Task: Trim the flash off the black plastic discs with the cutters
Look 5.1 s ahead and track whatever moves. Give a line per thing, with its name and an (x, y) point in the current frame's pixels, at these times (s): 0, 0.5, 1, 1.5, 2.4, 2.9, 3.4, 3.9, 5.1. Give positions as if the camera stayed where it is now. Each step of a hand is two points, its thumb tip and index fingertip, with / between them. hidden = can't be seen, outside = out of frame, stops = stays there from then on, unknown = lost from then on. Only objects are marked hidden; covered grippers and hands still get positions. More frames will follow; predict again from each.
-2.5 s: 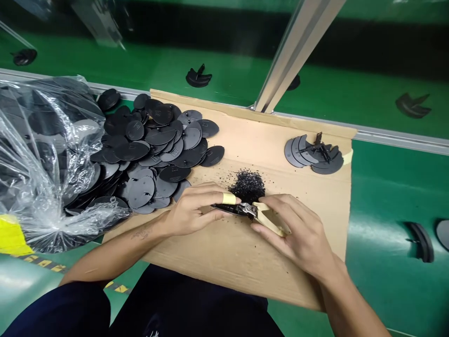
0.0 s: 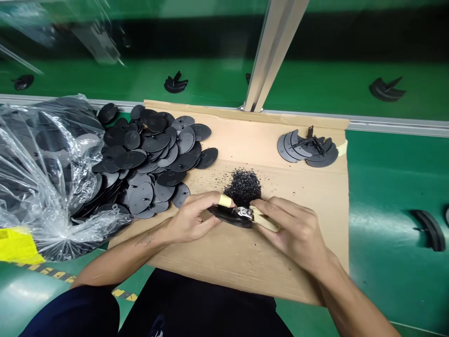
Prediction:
yellow-handled cutters: (258, 218) (279, 209) (285, 204) (288, 192) (297, 200) (292, 202) stops
black plastic disc assembly: (230, 215) (201, 155) (149, 79) (142, 82) (92, 82) stops
curved black plastic part: (175, 84) (175, 84) (175, 84) (175, 84) (205, 213) (204, 214) (209, 206) (224, 220) (244, 201)
black plastic disc: (206, 158) (206, 158) (206, 158) (206, 158) (206, 158) (209, 156) (247, 167) (227, 198) (205, 190)
left hand: (225, 213)/(232, 204) (187, 150)/(195, 156) (153, 82)/(148, 73) (151, 77)/(146, 70) (189, 206)/(190, 198) (188, 195)/(198, 195) (211, 196)/(208, 189) (224, 201)/(229, 197) (210, 189)/(216, 197)
right hand: (254, 211)/(247, 202) (273, 197)/(269, 182) (278, 198)/(270, 184) (277, 193)/(277, 175) (286, 187)/(290, 177) (208, 158)/(212, 162) (244, 173)/(241, 173) (241, 204)/(225, 189) (253, 206)/(238, 206)

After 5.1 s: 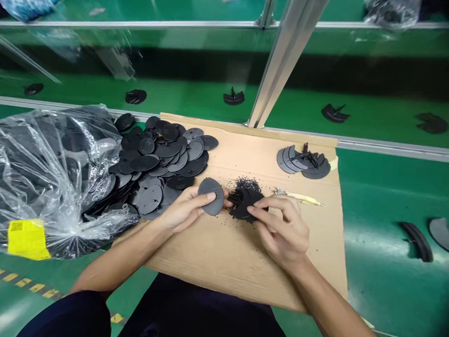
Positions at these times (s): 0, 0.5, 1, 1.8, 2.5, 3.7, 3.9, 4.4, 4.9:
curved black plastic part: (248, 205) (236, 219) (239, 212) (236, 217) (235, 220) (229, 224) (227, 227) stops
black plastic disc: (210, 196) (221, 207) (223, 207) (224, 210) (227, 214) (227, 227) (225, 229) stops
left hand: (219, 192)/(222, 201) (229, 208)/(223, 204) (226, 210)/(232, 184) (227, 211)/(235, 184) (226, 215)/(238, 192) (230, 227)/(237, 212) (229, 230)/(235, 218) (228, 227)/(234, 216) (230, 235)/(236, 218)
right hand: (256, 210)/(244, 209) (240, 211)/(235, 199) (239, 209)/(238, 207) (238, 210)/(235, 209) (233, 214)/(235, 216) (233, 226)/(228, 228) (233, 227)/(227, 232) stops

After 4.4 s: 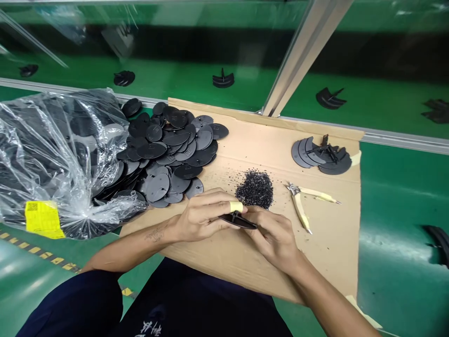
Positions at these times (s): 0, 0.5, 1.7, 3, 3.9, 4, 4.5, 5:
yellow-handled cutters: (302, 199) (302, 199) (302, 199) (265, 208) (275, 213) (269, 226) (275, 209) (269, 213)
curved black plastic part: (239, 220) (238, 220) (237, 217) (238, 205) (241, 210) (240, 212) (241, 208) (240, 215)
black plastic disc: (236, 222) (235, 222) (234, 219) (236, 207) (238, 210) (238, 214) (239, 211) (239, 218)
left hand: (240, 220)/(248, 209) (243, 228)/(250, 211) (242, 223)/(246, 211) (241, 209)/(244, 196) (241, 210)/(242, 199) (240, 211)/(244, 204) (232, 205)/(239, 197) (235, 211)/(240, 202)
right hand: (247, 218)/(242, 225) (245, 221)/(241, 225) (246, 219)/(236, 213) (258, 212)/(257, 194) (257, 213)/(262, 199) (259, 216)/(258, 208) (272, 203)/(267, 193) (268, 202)/(264, 198)

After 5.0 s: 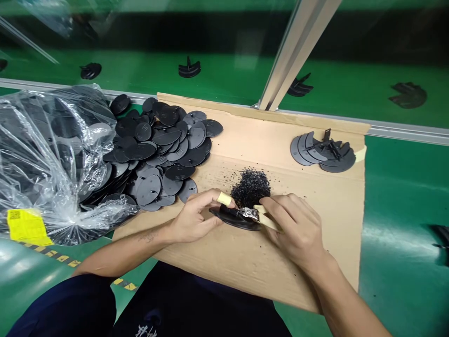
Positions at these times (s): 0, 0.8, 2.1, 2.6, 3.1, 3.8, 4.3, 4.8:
yellow-handled cutters: (262, 217) (283, 227) (313, 185) (312, 194) (332, 238) (319, 225) (315, 229) (308, 227)
curved black plastic part: (235, 217) (241, 209) (198, 81) stops
black plastic disc: (234, 220) (239, 211) (198, 83) stops
curved black plastic part: (189, 69) (189, 69) (189, 61) (200, 43) (277, 249) (276, 243) (283, 242) (272, 229)
black plastic disc: hidden hidden hidden hidden hidden (196, 153) (250, 202) (252, 208)
left hand: (228, 214)/(232, 206) (240, 215)/(241, 205) (195, 49)/(188, 46) (206, 68)/(204, 63) (269, 219)/(260, 204) (193, 156)/(195, 155) (253, 197)/(248, 176) (252, 202)/(251, 184)
right hand: (262, 204)/(257, 201) (262, 213)/(262, 205) (300, 184)/(302, 177) (300, 189)/(299, 188) (286, 223)/(278, 200) (279, 210)/(287, 212) (274, 210)/(276, 206) (269, 206)/(277, 211)

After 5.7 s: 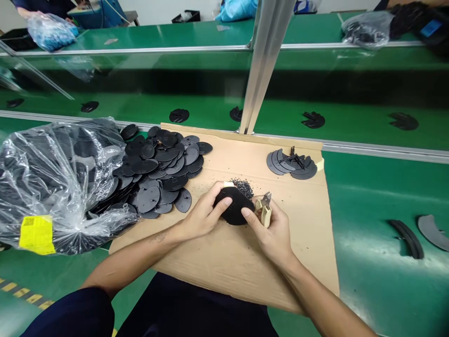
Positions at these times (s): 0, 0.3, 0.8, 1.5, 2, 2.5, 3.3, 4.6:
yellow-handled cutters: (265, 212) (259, 216) (257, 224) (256, 224) (258, 224) (256, 224) (252, 226) (260, 222)
curved black plastic part: (237, 209) (239, 211) (232, 213) (231, 216) (230, 215) (228, 216) (224, 217) (231, 214)
black plastic disc: (232, 204) (236, 212) (230, 215) (229, 218) (227, 217) (226, 218) (222, 218) (229, 216)
left hand: (230, 196)/(234, 187) (233, 208)/(240, 200) (233, 215)/(240, 203) (233, 218)/(241, 205) (236, 220)/(239, 210) (236, 225)/(233, 214) (236, 226)/(228, 219) (222, 222)/(233, 212)
right hand: (242, 203)/(250, 205) (241, 207)/(245, 205) (240, 216)/(239, 213) (242, 217)/(239, 217) (241, 218)/(240, 218) (240, 217)/(240, 217) (238, 219)/(234, 221) (237, 219)/(239, 218)

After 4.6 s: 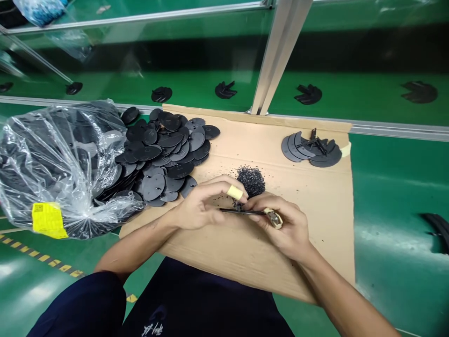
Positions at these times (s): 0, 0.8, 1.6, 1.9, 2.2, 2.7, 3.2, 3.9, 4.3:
yellow-handled cutters: (274, 218) (278, 226) (263, 207) (262, 208) (263, 207) (263, 203) (268, 199) (260, 226) (274, 204)
curved black plastic part: (242, 210) (249, 210) (236, 201) (235, 201) (235, 203) (240, 204) (238, 201) (242, 203) (243, 205)
black plastic disc: (239, 212) (247, 212) (234, 202) (233, 203) (233, 204) (238, 206) (235, 202) (240, 205) (242, 208)
left hand: (232, 219)/(244, 207) (242, 214)/(255, 209) (240, 208)/(244, 198) (240, 209)/(245, 197) (241, 210)/(244, 200) (238, 207)/(246, 199) (239, 203)/(251, 191) (233, 199)/(243, 196) (234, 200)/(247, 196)
right hand: (247, 214)/(251, 214) (253, 213)/(259, 217) (260, 202)/(254, 198) (259, 201)/(253, 199) (264, 199)/(258, 202) (273, 194)/(264, 197) (274, 193)/(264, 189) (262, 210)/(252, 212) (269, 196)/(264, 194)

